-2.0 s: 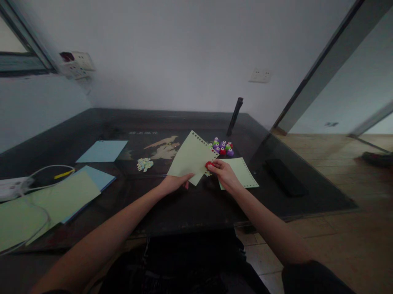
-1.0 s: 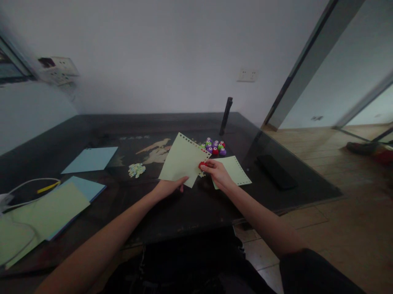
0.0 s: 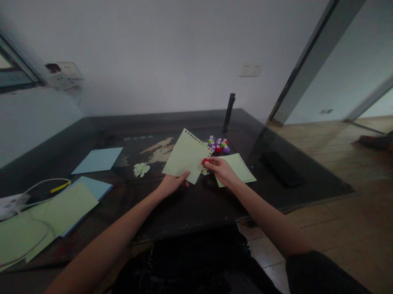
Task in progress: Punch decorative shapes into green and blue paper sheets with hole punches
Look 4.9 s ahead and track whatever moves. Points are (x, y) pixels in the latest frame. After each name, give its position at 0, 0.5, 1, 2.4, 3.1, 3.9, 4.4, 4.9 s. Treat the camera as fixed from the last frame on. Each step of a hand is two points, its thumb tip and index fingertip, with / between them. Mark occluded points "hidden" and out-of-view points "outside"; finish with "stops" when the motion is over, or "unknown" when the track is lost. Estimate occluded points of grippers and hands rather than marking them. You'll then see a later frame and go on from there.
light green paper sheet with punched border: (187, 156) (187, 156) (187, 155) (183, 153) (179, 151) (180, 153) stops
red craft hole punch: (205, 162) (205, 161) (206, 162) (208, 160) (208, 159) (210, 157) (209, 157) (213, 156)
left hand: (189, 173)/(187, 183) (189, 172)/(187, 182) (189, 171)/(187, 182) (186, 169)/(186, 178) (185, 167)/(184, 176) stops
right hand: (205, 164)/(206, 160) (205, 164)/(205, 160) (205, 164)/(206, 159) (210, 157)/(207, 156) (208, 159)/(206, 155) (211, 158)/(208, 152) (212, 156)/(208, 151) (215, 153)/(209, 152)

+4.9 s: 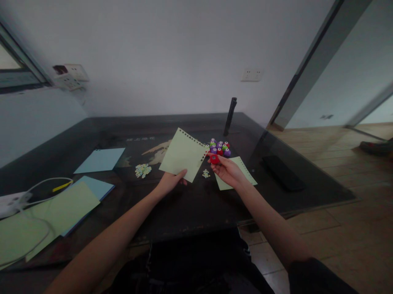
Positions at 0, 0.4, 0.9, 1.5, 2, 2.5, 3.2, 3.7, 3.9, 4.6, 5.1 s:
red craft hole punch: (214, 159) (215, 159) (211, 157) (212, 157) (225, 147) (225, 139) (207, 141) stops
left hand: (188, 171)/(186, 177) (188, 171)/(186, 177) (187, 171)/(186, 178) (187, 171)/(186, 177) (187, 170)/(186, 176) (188, 170)/(186, 176) (186, 169)/(186, 176) (182, 164)/(183, 169) (182, 165)/(183, 170) (184, 168)/(184, 173) (185, 168)/(184, 173)
right hand: (217, 156)/(210, 155) (218, 156)/(210, 153) (214, 161)/(210, 151) (216, 159)/(211, 152) (226, 147)/(226, 144) (222, 140)/(223, 137) (205, 143)/(206, 141) (204, 160)/(206, 158) (201, 164)/(203, 163) stops

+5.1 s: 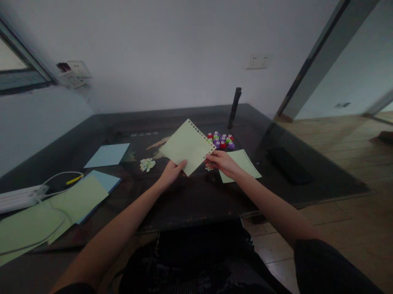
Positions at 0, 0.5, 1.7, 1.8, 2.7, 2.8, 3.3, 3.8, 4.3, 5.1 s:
light green paper sheet with punched border: (187, 147) (190, 154) (187, 157) (188, 157) (189, 154) (189, 154) (193, 153) (219, 131) (226, 127) (201, 138)
left hand: (187, 161)/(187, 166) (170, 149)/(159, 139) (196, 169)/(194, 172) (195, 169)/(194, 171) (195, 168)/(195, 170) (195, 168)/(195, 170) (194, 167)/(193, 168) (204, 170)/(204, 171) (205, 166)/(205, 168) (193, 148)/(192, 145)
right hand: (205, 157)/(207, 158) (204, 155)/(207, 159) (196, 170)/(199, 170) (196, 169)/(199, 170) (195, 167)/(198, 168) (195, 167)/(197, 167) (199, 161)/(200, 162) (224, 137)/(224, 136) (232, 135)/(231, 134) (222, 143)/(218, 138)

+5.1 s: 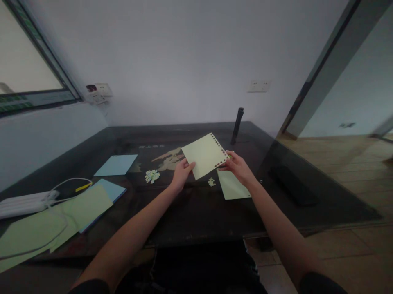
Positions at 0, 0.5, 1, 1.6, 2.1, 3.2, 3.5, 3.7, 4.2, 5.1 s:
light green paper sheet with punched border: (205, 154) (214, 165) (241, 179) (238, 181) stops
left hand: (197, 163)/(196, 160) (204, 169)/(204, 167) (215, 188)/(220, 183) (222, 196)/(226, 189) (222, 197)/(226, 189) (209, 188)/(211, 186) (202, 201)/(195, 206) (203, 207)/(194, 211) (206, 213)/(194, 215) (204, 211)/(197, 213)
right hand: (224, 160)/(221, 155) (228, 159)/(228, 158) (251, 172)/(253, 170) (247, 175)/(249, 171) (249, 175)/(249, 171) (238, 167)/(242, 166) (207, 208)/(216, 205) (206, 212)/(216, 210) (207, 210)/(217, 216) (207, 209)/(215, 213)

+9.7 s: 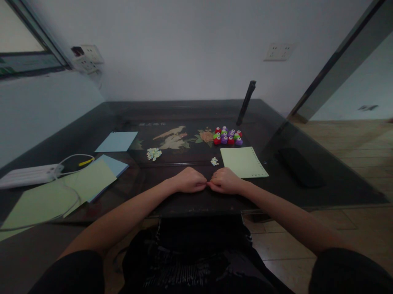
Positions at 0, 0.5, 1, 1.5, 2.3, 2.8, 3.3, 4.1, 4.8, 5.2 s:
light green paper sheet with punched border: (243, 162) (243, 162) (243, 162) (243, 162) (243, 162) (243, 162) (243, 162) (244, 157) (207, 137) (210, 137)
left hand: (205, 185)/(198, 188) (204, 185)/(198, 188) (205, 185)/(198, 188) (204, 185)/(198, 188) (224, 186)/(220, 186) (237, 185)/(242, 175) (237, 185)/(242, 175) (237, 185)/(243, 174) (195, 136)/(193, 131) (197, 138)/(195, 118)
right hand: (208, 184)/(215, 188) (208, 184)/(215, 188) (209, 184)/(215, 188) (208, 184)/(215, 188) (248, 136)/(248, 140) (245, 145)/(243, 147) unknown

